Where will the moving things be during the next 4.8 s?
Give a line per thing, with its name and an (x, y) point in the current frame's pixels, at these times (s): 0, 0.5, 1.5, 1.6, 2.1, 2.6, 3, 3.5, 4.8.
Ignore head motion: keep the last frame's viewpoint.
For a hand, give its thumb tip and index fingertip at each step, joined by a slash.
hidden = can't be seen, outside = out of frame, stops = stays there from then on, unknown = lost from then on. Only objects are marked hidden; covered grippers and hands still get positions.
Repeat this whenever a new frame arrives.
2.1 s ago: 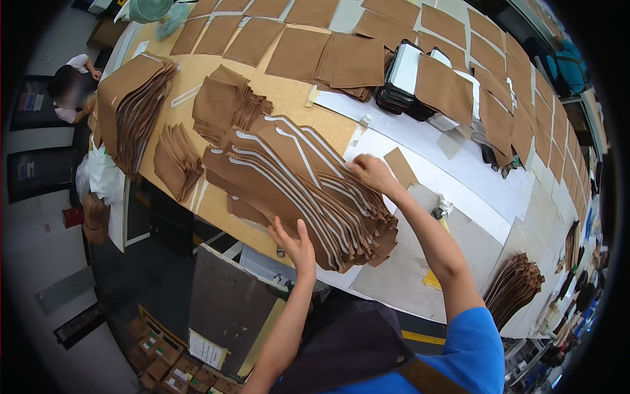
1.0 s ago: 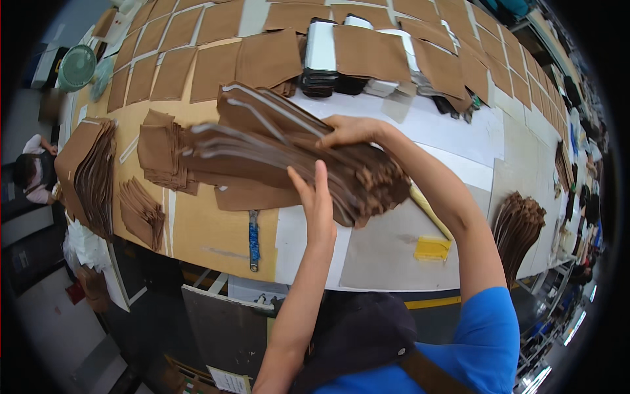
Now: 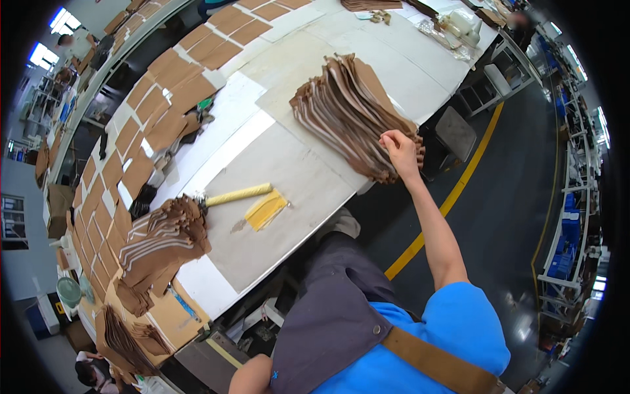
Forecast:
thick bundle of brown leather panels with white tape: (366, 110) (365, 111) (372, 110) (368, 110) (384, 92) (395, 92) (387, 99) (413, 75) (383, 97)
left hand: (222, 326)/(236, 318) (367, 115)/(361, 115) (362, 120)/(347, 123) (368, 116)/(353, 118) (399, 92)/(384, 103) (377, 121)/(354, 118) (372, 115)/(352, 116) (378, 116)/(362, 114) (378, 110)/(353, 118)
right hand: (385, 136)/(383, 137) (367, 125)/(375, 104) (393, 111)/(386, 94) (395, 119)/(386, 100) (392, 114)/(390, 100) (410, 102)/(401, 91) (402, 113)/(395, 96) (423, 86)/(418, 74) (394, 109)/(388, 90)

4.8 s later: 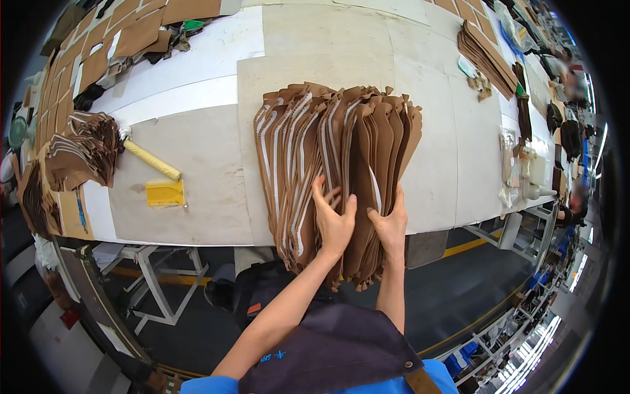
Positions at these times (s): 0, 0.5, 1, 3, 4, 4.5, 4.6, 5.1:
thick bundle of brown leather panels with white tape: (379, 182) (376, 181) (386, 180) (77, 301) (102, 303) (104, 305) (105, 306) (105, 301)
left hand: (354, 198)/(319, 177) (352, 195)/(330, 172) (381, 187)/(349, 175) (71, 309)/(75, 292) (86, 331)/(89, 330) (111, 334)/(105, 331) (113, 336)/(106, 332) (105, 321)/(97, 318)
right hand: (373, 209)/(394, 180) (373, 209)/(391, 180) (383, 212)/(399, 185) (109, 366)/(87, 355) (100, 320)/(91, 316) (97, 304)/(90, 305) (97, 303)/(90, 306) (102, 248)/(87, 240)

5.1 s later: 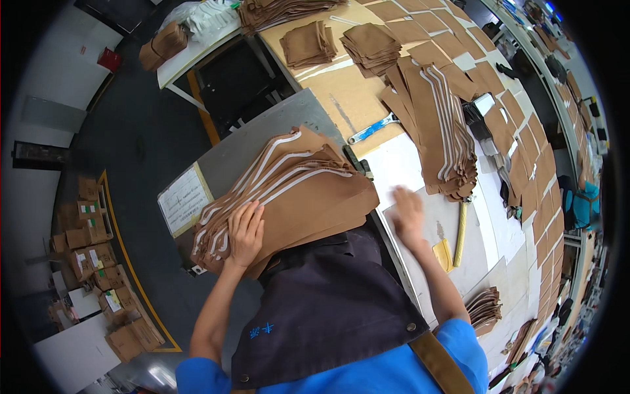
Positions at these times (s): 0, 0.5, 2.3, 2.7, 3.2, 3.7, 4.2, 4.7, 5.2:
hammer with yellow handle and wrapped head: (461, 229) (461, 217) (326, 105) (327, 114) (322, 115) (338, 113) (247, 127) (241, 136) (278, 112)
brown leather panel with white tape: hidden hidden (269, 167) (269, 166) (268, 168) (284, 159) (295, 143) stops
left hand: (265, 220)/(263, 204) (304, 192)/(303, 187) (295, 124)/(294, 115) (297, 129)/(297, 119) (294, 127)/(295, 120) (251, 162)/(245, 154) (260, 162)/(249, 151) stops
right hand: (391, 212)/(398, 192) (456, 223)/(461, 222) (322, 110)/(322, 98) (319, 119)/(311, 97) (314, 127)/(302, 100) (335, 119)/(329, 102) (244, 137)/(232, 126) (241, 146)/(228, 135) (279, 115)/(277, 107)

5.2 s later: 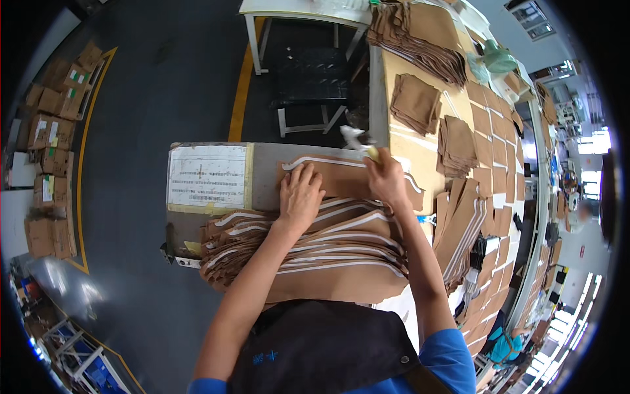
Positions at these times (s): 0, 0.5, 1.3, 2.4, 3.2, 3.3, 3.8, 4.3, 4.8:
hammer with yellow handle and wrapped head: (382, 167) (429, 196) (442, 248) (410, 201) (416, 199) (425, 200) (417, 203) (377, 184) (374, 181)
brown leather panel with white tape: (350, 179) (347, 178) (425, 205) stops
brown leather panel with white tape: hidden hidden hidden (331, 191) (365, 182) (371, 183) (380, 187) (389, 186) (388, 186)
left hand: (322, 193)/(320, 176) (332, 256)/(334, 245) (352, 254)/(355, 249) (364, 177)/(360, 170) (374, 172)/(370, 167) (367, 172)/(366, 164) (363, 189)/(363, 181) (356, 203)/(350, 183) (357, 203)/(354, 180)
right hand: (373, 163)/(376, 154) (423, 191)/(427, 184) (436, 244)/(442, 240) (396, 185)/(403, 168) (410, 196)/(417, 187) (419, 198)/(427, 191) (409, 189)/(417, 180) (355, 171)/(358, 155) (350, 173)/(352, 159)

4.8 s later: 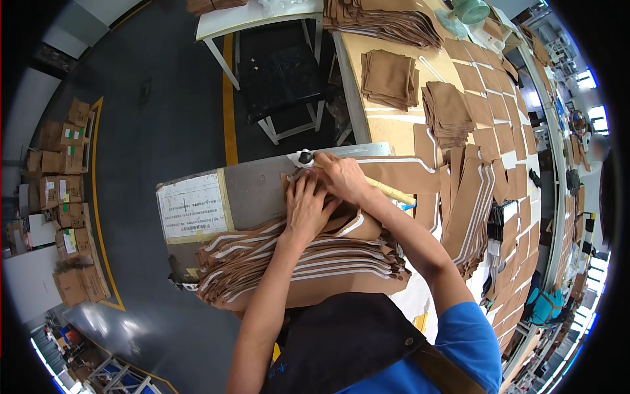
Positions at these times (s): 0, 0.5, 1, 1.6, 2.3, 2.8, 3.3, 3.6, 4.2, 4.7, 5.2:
hammer with yellow handle and wrapped head: (349, 175) (377, 173) (444, 203) (440, 224) (425, 184) (402, 189) (399, 179) (400, 185) (400, 175) (325, 173) (321, 175)
brown leather panel with white tape: (369, 175) (367, 178) (386, 172) (422, 187) (422, 177) stops
brown leather panel with white tape: hidden hidden hidden hidden (318, 188) (311, 193) (310, 193) (308, 195) (322, 186) (338, 186) (340, 183)
left hand: (337, 202)/(329, 179) (326, 197)/(321, 185) (317, 260)/(316, 245) (335, 275)/(335, 265) (340, 164)/(335, 160) (348, 170)/(344, 163) (348, 170)/(344, 163) (349, 170)/(345, 163) (309, 201)/(300, 187) (317, 202)/(308, 186) (318, 201)/(309, 187)
right hand: (323, 173)/(321, 158) (358, 166)/(361, 156) (432, 201)/(437, 192) (432, 222)/(440, 216) (413, 178)/(419, 181) (387, 172)/(393, 165) (382, 169)/(386, 160) (377, 170)/(383, 162) (377, 169)/(379, 162) (302, 172)/(297, 160) (293, 174)/(293, 167)

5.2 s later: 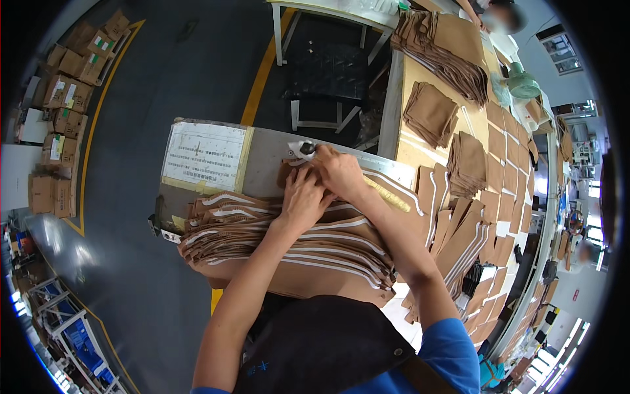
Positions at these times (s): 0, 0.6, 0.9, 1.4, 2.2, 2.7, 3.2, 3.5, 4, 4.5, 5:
hammer with yellow handle and wrapped head: (346, 172) (418, 222) (434, 258) (421, 276) (417, 211) (412, 207) (410, 211) (411, 207) (407, 193) (353, 171) (349, 176)
brown leather panel with white tape: (356, 187) (345, 184) (398, 185) (422, 220) (430, 210) stops
brown leather panel with white tape: hidden hidden hidden hidden (334, 191) (324, 188) (321, 188) (320, 187) (335, 182) (353, 187) (356, 189)
left hand: (333, 195)/(329, 179) (313, 276)/(319, 266) (316, 272)/(321, 261) (320, 277)/(317, 273) (373, 187)/(379, 179) (370, 193)/(379, 182) (370, 192)/(379, 182) (369, 190)/(376, 182) (330, 200)/(322, 179) (339, 203)/(327, 179) (340, 202)/(330, 180)
right hand: (320, 161)/(323, 155) (410, 204)/(411, 203) (438, 242)/(440, 239) (425, 259)/(431, 258) (408, 192)/(415, 200) (398, 187)/(406, 193) (394, 188)/(402, 187) (396, 186)/(403, 189) (386, 181)/(395, 183) (321, 161)/(330, 156) (318, 165)/(324, 158)

